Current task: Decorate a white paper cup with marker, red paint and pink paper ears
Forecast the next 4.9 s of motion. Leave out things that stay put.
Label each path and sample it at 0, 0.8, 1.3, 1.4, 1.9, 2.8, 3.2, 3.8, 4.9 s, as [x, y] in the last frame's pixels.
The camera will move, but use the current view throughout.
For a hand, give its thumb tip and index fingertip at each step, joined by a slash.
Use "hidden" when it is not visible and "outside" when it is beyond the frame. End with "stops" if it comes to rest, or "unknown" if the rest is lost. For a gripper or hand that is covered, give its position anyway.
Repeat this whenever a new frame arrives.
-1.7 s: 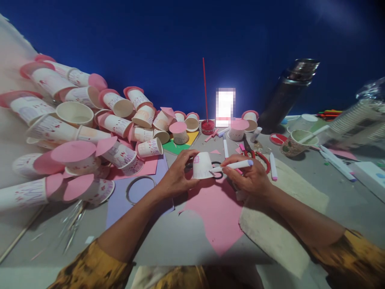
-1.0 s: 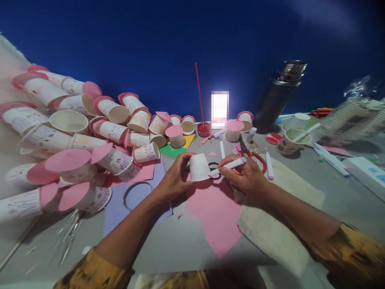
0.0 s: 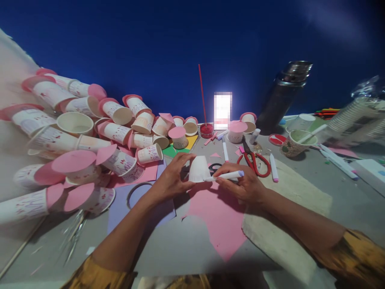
white paper cup with pink window drawing: [200, 169] [201, 168] [203, 168] [203, 168] [201, 168] [195, 183] [194, 170] [201, 169] [201, 168]
white marker with purple end: [227, 176] [232, 169] [232, 169] [232, 168] [231, 166] [226, 176] [231, 170] [228, 177] [233, 171]
left hand: [196, 181]/[199, 158] [197, 183]/[196, 157] [196, 183]/[198, 158] [196, 184]/[198, 158] [199, 183]/[197, 158] [200, 193]/[202, 168] [191, 186]/[194, 154] [199, 184]/[199, 158] [199, 184]/[197, 159]
right hand: [216, 178]/[213, 178] [221, 171]/[219, 173] [222, 172]/[220, 173] [222, 171]/[220, 173] [224, 168]/[222, 171] [217, 180]/[214, 179] [221, 172]/[219, 172] [219, 179]/[217, 179] [221, 173]/[220, 176]

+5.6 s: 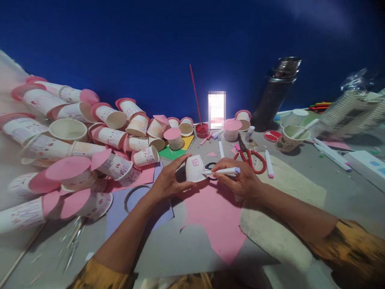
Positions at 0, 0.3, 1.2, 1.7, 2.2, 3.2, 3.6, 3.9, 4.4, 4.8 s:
white paper cup with pink window drawing: [196, 169] [195, 169] [198, 169] [200, 171] [196, 164] [203, 168] [210, 175] [209, 172] [194, 162] [193, 161]
white marker with purple end: [223, 171] [224, 170] [224, 174] [225, 175] [236, 155] [228, 155] [224, 153] stops
left hand: [192, 183]/[193, 154] [191, 183]/[193, 155] [193, 183]/[194, 156] [196, 184]/[196, 157] [194, 178]/[187, 150] [197, 178]/[192, 155] [200, 189]/[200, 161] [203, 193]/[198, 156] [195, 172]/[183, 149] [193, 170]/[183, 150]
right hand: [215, 174]/[212, 176] [215, 173]/[213, 174] [214, 177]/[212, 176] [215, 176]/[213, 178] [226, 156]/[222, 152] [228, 165]/[215, 150] [223, 189]/[206, 155] [218, 195]/[203, 156] [203, 118]/[204, 122] [194, 107]/[199, 113]

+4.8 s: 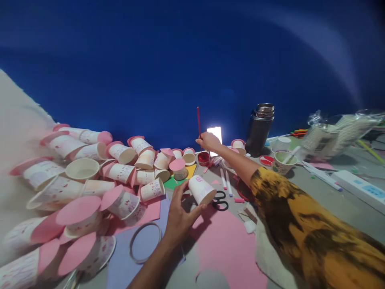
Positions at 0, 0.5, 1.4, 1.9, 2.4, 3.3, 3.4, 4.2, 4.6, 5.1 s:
long red paintbrush: [199, 131] [214, 134] [211, 131] [242, 150] [250, 166] [256, 166] stops
left hand: [202, 201]/[191, 180] [206, 203]/[194, 182] [207, 202]/[195, 182] [207, 201]/[192, 182] [206, 204]/[193, 182] [208, 206]/[194, 182] [209, 207]/[195, 183] stops
right hand: [196, 139]/[200, 143] [204, 145]/[205, 151] [205, 140]/[204, 145] [225, 149]/[227, 158] [237, 167]/[239, 170] [241, 167]/[242, 171] [240, 169]/[240, 173] [240, 172]/[240, 174] stops

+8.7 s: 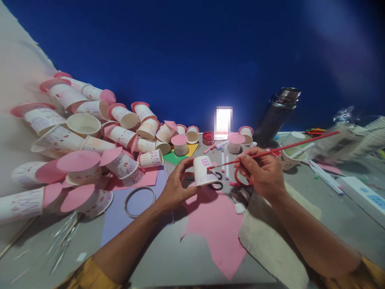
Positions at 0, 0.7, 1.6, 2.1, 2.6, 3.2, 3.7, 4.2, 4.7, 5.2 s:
long red paintbrush: [271, 151] [270, 151] [273, 150] [270, 152] [274, 150] [274, 148] [276, 156] [276, 159] stops
right hand: [240, 156]/[241, 160] [238, 156]/[239, 160] [240, 154]/[241, 159] [237, 156]/[238, 161] [240, 155]/[241, 160] [246, 150]/[246, 153] [237, 160]/[236, 162] [233, 162]/[233, 166] stops

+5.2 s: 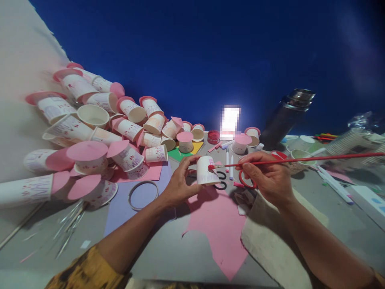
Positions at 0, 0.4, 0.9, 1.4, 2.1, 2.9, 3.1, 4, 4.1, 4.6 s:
long red paintbrush: [291, 161] [289, 162] [293, 160] [289, 162] [290, 161] [295, 159] [286, 158] [284, 153] [285, 156] [283, 162]
left hand: [206, 186]/[203, 159] [205, 186]/[203, 159] [205, 186]/[203, 159] [205, 186]/[204, 160] [204, 186]/[203, 159] [207, 186]/[203, 158] [209, 183]/[202, 157] [208, 176]/[196, 155] [209, 179]/[198, 155] [206, 183]/[200, 157]
right hand: [242, 162]/[241, 166] [240, 163]/[239, 167] [243, 161]/[242, 164] [241, 162]/[240, 167] [242, 162]/[241, 166] [248, 160]/[245, 161] [247, 158]/[244, 161] [248, 152]/[247, 157] [244, 155]/[243, 161] [237, 164]/[236, 167]

